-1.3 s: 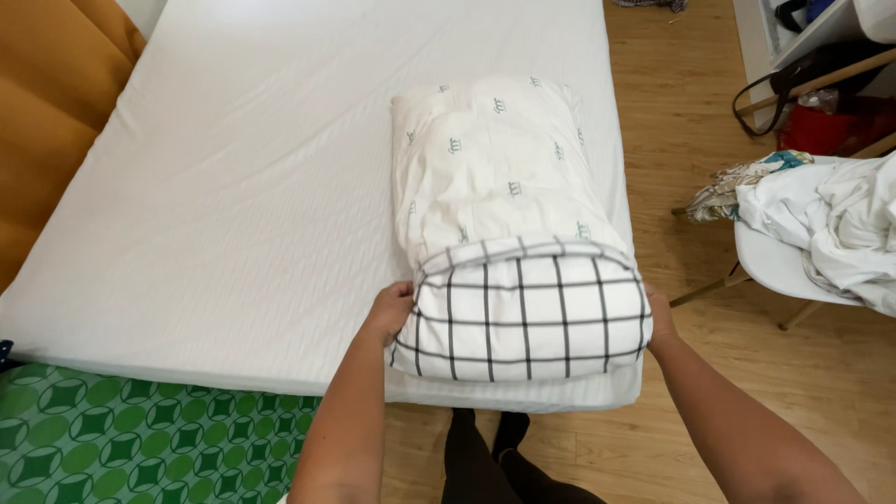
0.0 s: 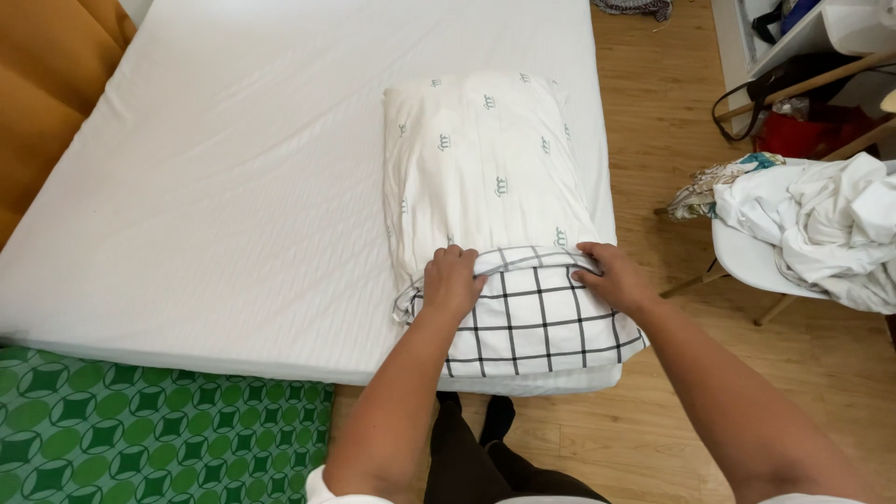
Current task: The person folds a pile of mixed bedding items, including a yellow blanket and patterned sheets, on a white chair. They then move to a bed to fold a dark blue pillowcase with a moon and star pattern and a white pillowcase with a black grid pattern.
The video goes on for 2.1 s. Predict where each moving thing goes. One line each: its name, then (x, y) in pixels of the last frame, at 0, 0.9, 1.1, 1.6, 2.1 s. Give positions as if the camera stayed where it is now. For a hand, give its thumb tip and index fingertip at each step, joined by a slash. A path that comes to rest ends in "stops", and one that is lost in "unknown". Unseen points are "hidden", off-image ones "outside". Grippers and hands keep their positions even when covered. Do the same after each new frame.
white pillow with green logos: (484, 179) (486, 188) (485, 183) (482, 187) (502, 157)
white pillowcase with black grid pattern: (529, 314) (516, 332) (515, 328) (506, 329) (518, 270)
left hand: (481, 280)/(474, 261) (415, 324)/(430, 300) (417, 324)/(428, 296) (389, 341)/(399, 308) (417, 264)/(411, 255)
right hand: (574, 272)/(581, 251) (607, 327)/(607, 286) (612, 319)/(611, 297) (622, 322)/(607, 289) (637, 270)/(632, 260)

